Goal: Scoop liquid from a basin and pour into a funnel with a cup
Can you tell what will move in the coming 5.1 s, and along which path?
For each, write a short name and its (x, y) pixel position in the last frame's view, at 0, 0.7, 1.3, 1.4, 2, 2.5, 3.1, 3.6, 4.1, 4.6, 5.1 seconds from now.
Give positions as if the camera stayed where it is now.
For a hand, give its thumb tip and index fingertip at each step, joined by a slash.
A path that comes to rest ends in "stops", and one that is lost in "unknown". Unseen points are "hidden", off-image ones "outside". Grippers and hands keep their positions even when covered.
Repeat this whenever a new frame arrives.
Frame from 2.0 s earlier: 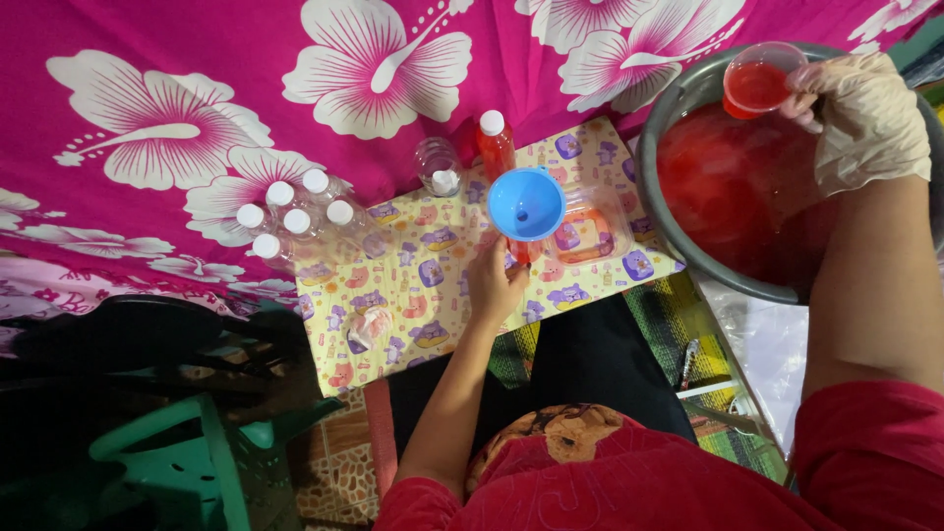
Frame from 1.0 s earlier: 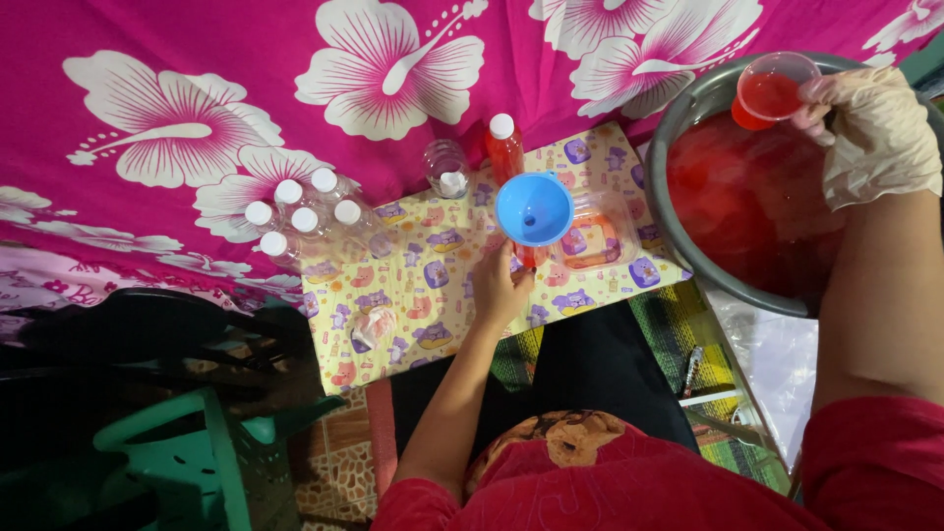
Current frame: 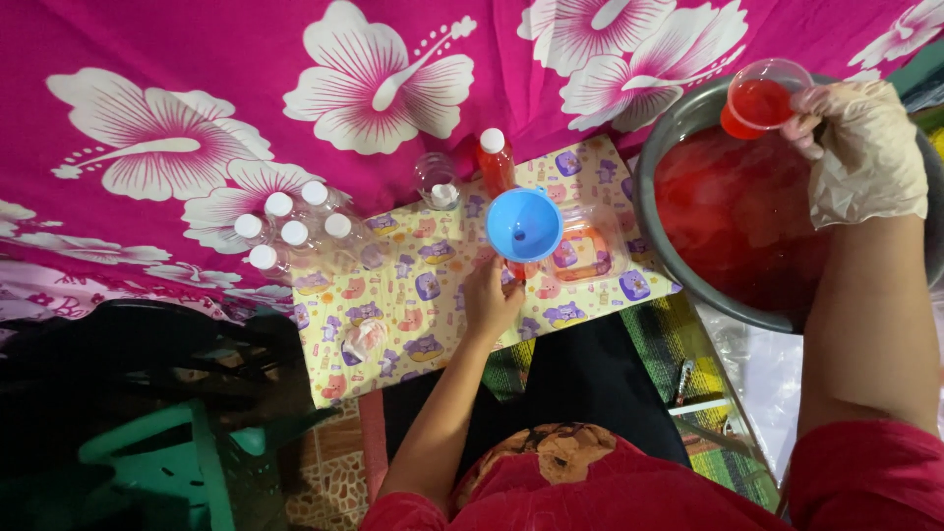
clear plastic measuring cup: (764, 97) (550, 168) (529, 213) (526, 212) (531, 208) (530, 206) stops
right hand: (801, 98)/(800, 106) (563, 169)/(570, 178) (554, 220)/(569, 225) (548, 214)/(562, 222) (552, 203)/(561, 214) (548, 203)/(564, 219) (544, 200)/(561, 214) (544, 213)/(561, 220) stops

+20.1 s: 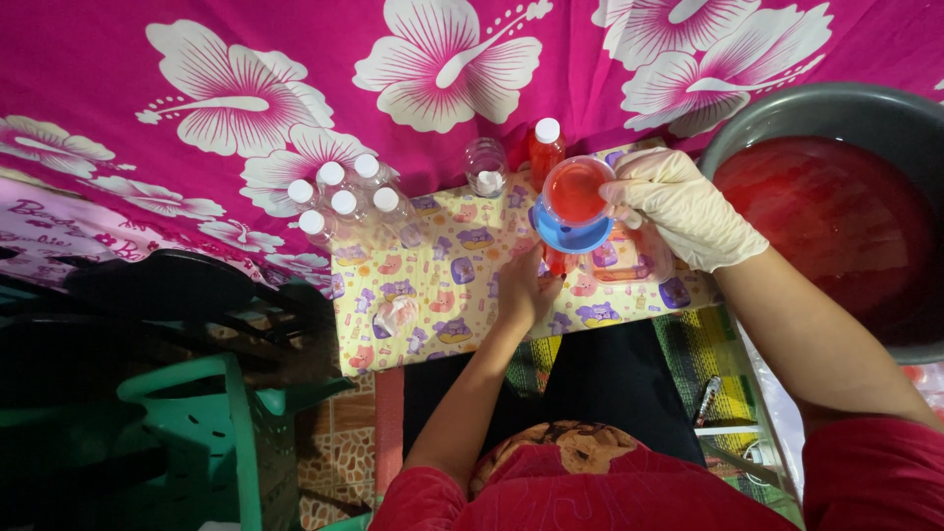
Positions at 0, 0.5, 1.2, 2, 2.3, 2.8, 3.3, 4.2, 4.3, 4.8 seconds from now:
right hand: (585, 204)/(629, 223) (583, 207)/(628, 223) (588, 199)/(636, 220) (583, 202)/(623, 223) (588, 200)/(619, 221) (584, 199)/(608, 224) (593, 194)/(617, 223) (592, 185)/(610, 218) (592, 186)/(610, 219) (594, 177)/(609, 212)

